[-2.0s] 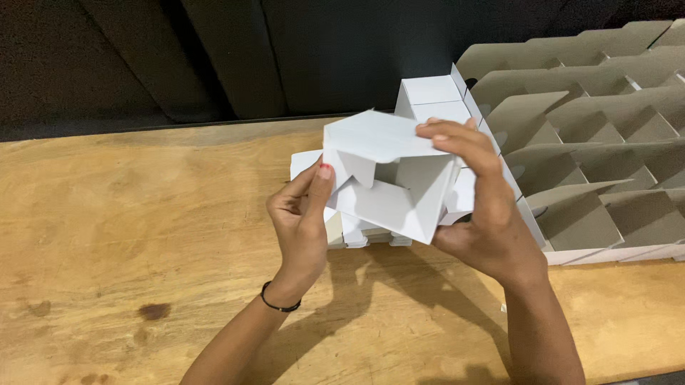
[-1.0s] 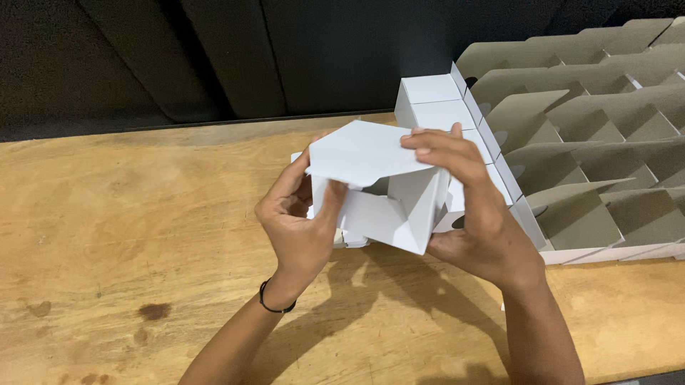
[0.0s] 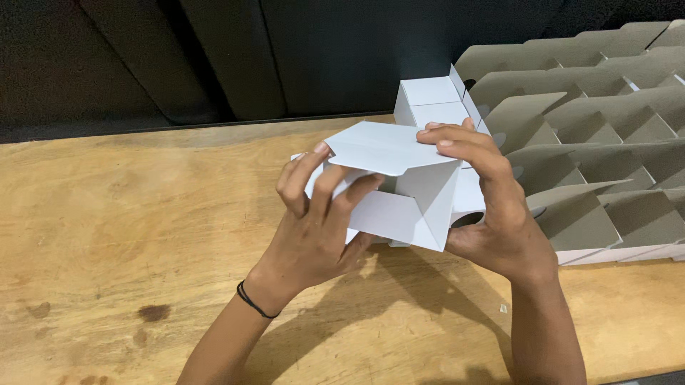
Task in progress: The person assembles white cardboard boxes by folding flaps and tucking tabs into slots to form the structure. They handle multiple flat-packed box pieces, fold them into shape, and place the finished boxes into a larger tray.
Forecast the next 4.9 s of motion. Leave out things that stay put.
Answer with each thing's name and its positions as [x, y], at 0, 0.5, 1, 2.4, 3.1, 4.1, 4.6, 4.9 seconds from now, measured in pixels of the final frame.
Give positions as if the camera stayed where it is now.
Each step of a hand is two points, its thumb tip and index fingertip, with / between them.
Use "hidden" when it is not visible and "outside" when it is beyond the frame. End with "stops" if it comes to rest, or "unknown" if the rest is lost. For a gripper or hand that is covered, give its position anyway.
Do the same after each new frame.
white cardboard box: [394, 184] [391, 188] [427, 140] [353, 160] [351, 156] [350, 157] [338, 152] [330, 148]
left hand: [375, 227]/[373, 177] [376, 230]/[374, 191] [355, 196]/[322, 153] [368, 226]/[366, 178] [396, 230]/[390, 200] [393, 227]/[382, 185] [379, 219]/[361, 176] [368, 206]/[354, 170]
right hand: [403, 222]/[444, 154] [400, 230]/[437, 154] [403, 197]/[507, 120] [394, 208]/[398, 131] [420, 202]/[417, 146] [414, 200]/[413, 148] [406, 201]/[397, 158] [405, 201]/[393, 153]

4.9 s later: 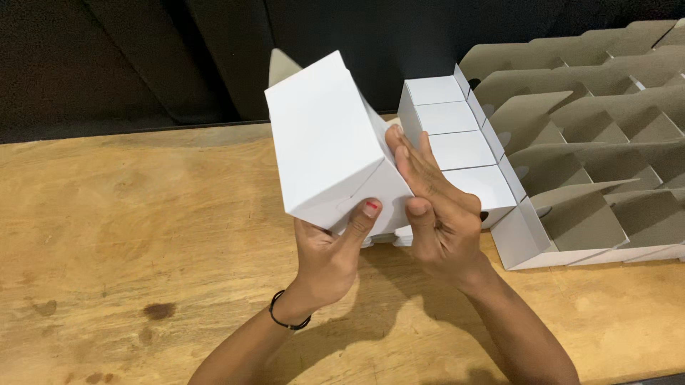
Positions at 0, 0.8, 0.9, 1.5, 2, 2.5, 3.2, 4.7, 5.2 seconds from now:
white cardboard box: [336, 148] [323, 135] [321, 133] [372, 22] outside [342, 3] [410, 32] [405, 18] [423, 26]
left hand: [373, 206]/[359, 170] [357, 187]/[346, 160] [358, 186]/[348, 160] [415, 81]/[410, 59] [379, 55]/[378, 38] [358, 51]/[364, 32] [386, 73]/[406, 43] [395, 51]/[372, 85] [404, 59]/[404, 50]
right hand: [412, 201]/[400, 152] [406, 188]/[393, 141] [404, 189]/[392, 141] [452, 117]/[428, 68] [411, 58]/outside [407, 63]/[403, 5] [404, 82]/outside [415, 66]/[431, 49] [447, 69]/[468, 3]

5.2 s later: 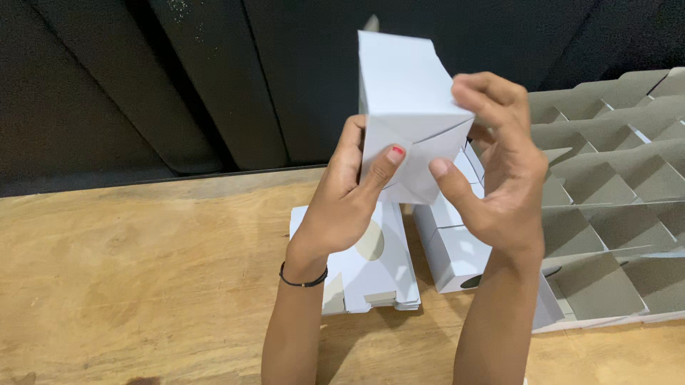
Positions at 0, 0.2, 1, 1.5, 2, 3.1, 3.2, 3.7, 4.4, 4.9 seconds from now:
white cardboard box: [411, 114] [402, 108] [438, 93] [364, 169] [389, 185] [380, 190] [379, 191] [403, 164] [417, 163] [411, 175]
left hand: [394, 145]/[394, 130] [405, 160]/[409, 124] [385, 181]/[343, 93] [345, 175]/[304, 76] [392, 232]/[317, 68] [376, 177]/[282, 74] [372, 173]/[284, 71] [399, 161]/[411, 157] [394, 159]/[393, 174] [400, 172]/[396, 182]
right hand: [438, 159]/[456, 95] [423, 158]/[445, 120] [413, 196]/[543, 58] [412, 290]/[425, 126] [423, 180]/[433, 182] [378, 218]/[377, 183] [378, 219]/[376, 195] [407, 164]/[408, 160] [416, 163]/[421, 172] [421, 172]/[428, 180]

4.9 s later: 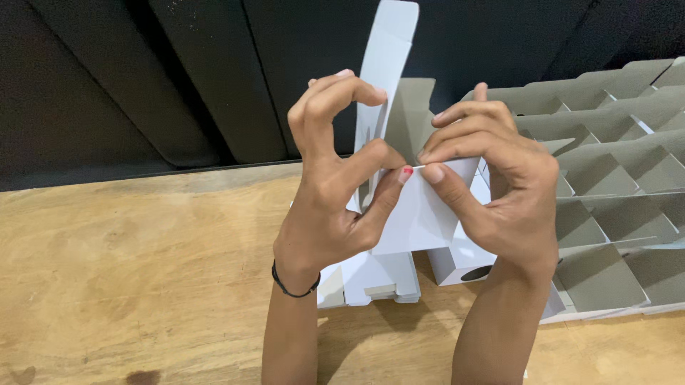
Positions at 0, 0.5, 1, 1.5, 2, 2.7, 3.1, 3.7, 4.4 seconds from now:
white cardboard box: [412, 166] [404, 167] [403, 167] [392, 146] [397, 140] [399, 140] [402, 139] [415, 155] [498, 109]
left hand: [401, 163]/[397, 173] [393, 167]/[386, 183] [375, 156]/[379, 169] [386, 149]/[384, 173] [402, 150]/[396, 158] [408, 149]/[410, 159] [350, 129]/[371, 135] [326, 144]/[359, 149] [420, 192]/[404, 84]
right hand: [422, 163]/[430, 171] [434, 159]/[426, 166] [432, 140]/[432, 155] [417, 154]/[422, 167] [420, 148]/[430, 169] [420, 156]/[428, 169] [515, 119]/[555, 61] [521, 131]/[507, 87] [558, 133]/[624, 65]

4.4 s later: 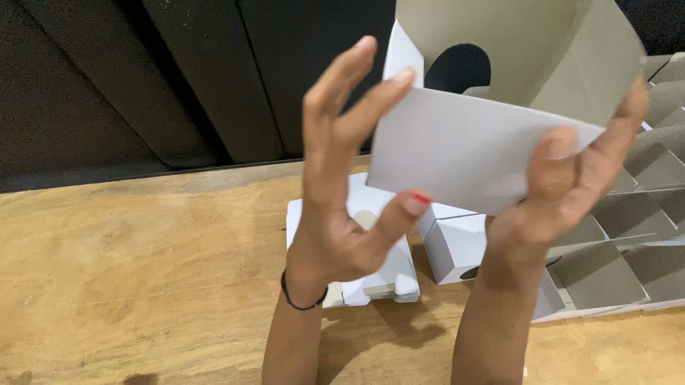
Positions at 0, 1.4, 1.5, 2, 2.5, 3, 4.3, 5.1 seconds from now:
white cardboard box: [498, 107] [414, 145] [417, 145] [411, 135] [421, 146] [424, 162] [428, 151] [409, 149]
left hand: [419, 193]/[401, 82] [416, 181]/[415, 143] [411, 180]/[414, 152] [401, 158]/[402, 157] [402, 161]/[402, 169] [403, 162]/[402, 170] [406, 168]/[399, 186] [396, 164]/[368, 193]
right hand: [559, 131]/[626, 61] [453, 160]/[427, 152] [451, 158]/[425, 151] [441, 144]/[420, 142] [426, 158]/[415, 163] [428, 149]/[429, 162] [475, 139]/[464, 160] [441, 154]/[438, 153]

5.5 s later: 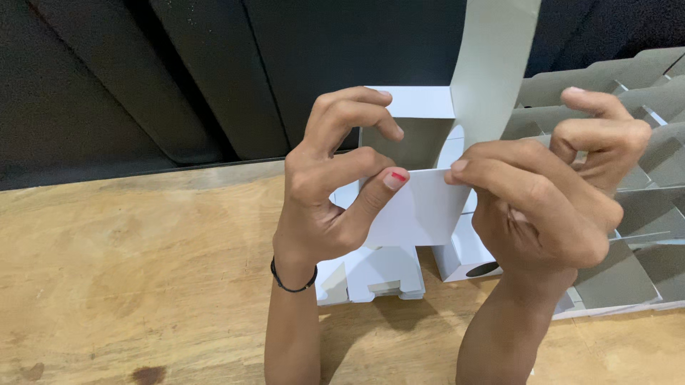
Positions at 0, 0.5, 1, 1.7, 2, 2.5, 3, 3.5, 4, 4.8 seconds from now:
white cardboard box: [420, 163] [431, 139] [425, 193] [440, 252] [446, 269] [446, 270] [436, 282] [455, 270] [449, 243] [446, 254]
left hand: [400, 166]/[391, 184] [450, 170]/[426, 170] [363, 117]/[334, 59] [407, 149]/[410, 162] [419, 159]/[427, 154] [410, 164]/[432, 154] [400, 173]/[428, 172] [406, 208]/[437, 189] [415, 174]/[424, 169] [432, 183]/[431, 183]
right hand: [523, 134]/[456, 172] [507, 105]/[525, 171] [495, 140]/[523, 187] [470, 152]/[487, 135] [468, 152]/[480, 146] [477, 157]/[484, 150] [475, 176]/[470, 174] [482, 185]/[473, 189] [438, 201]/[447, 179] [437, 177]/[444, 181]

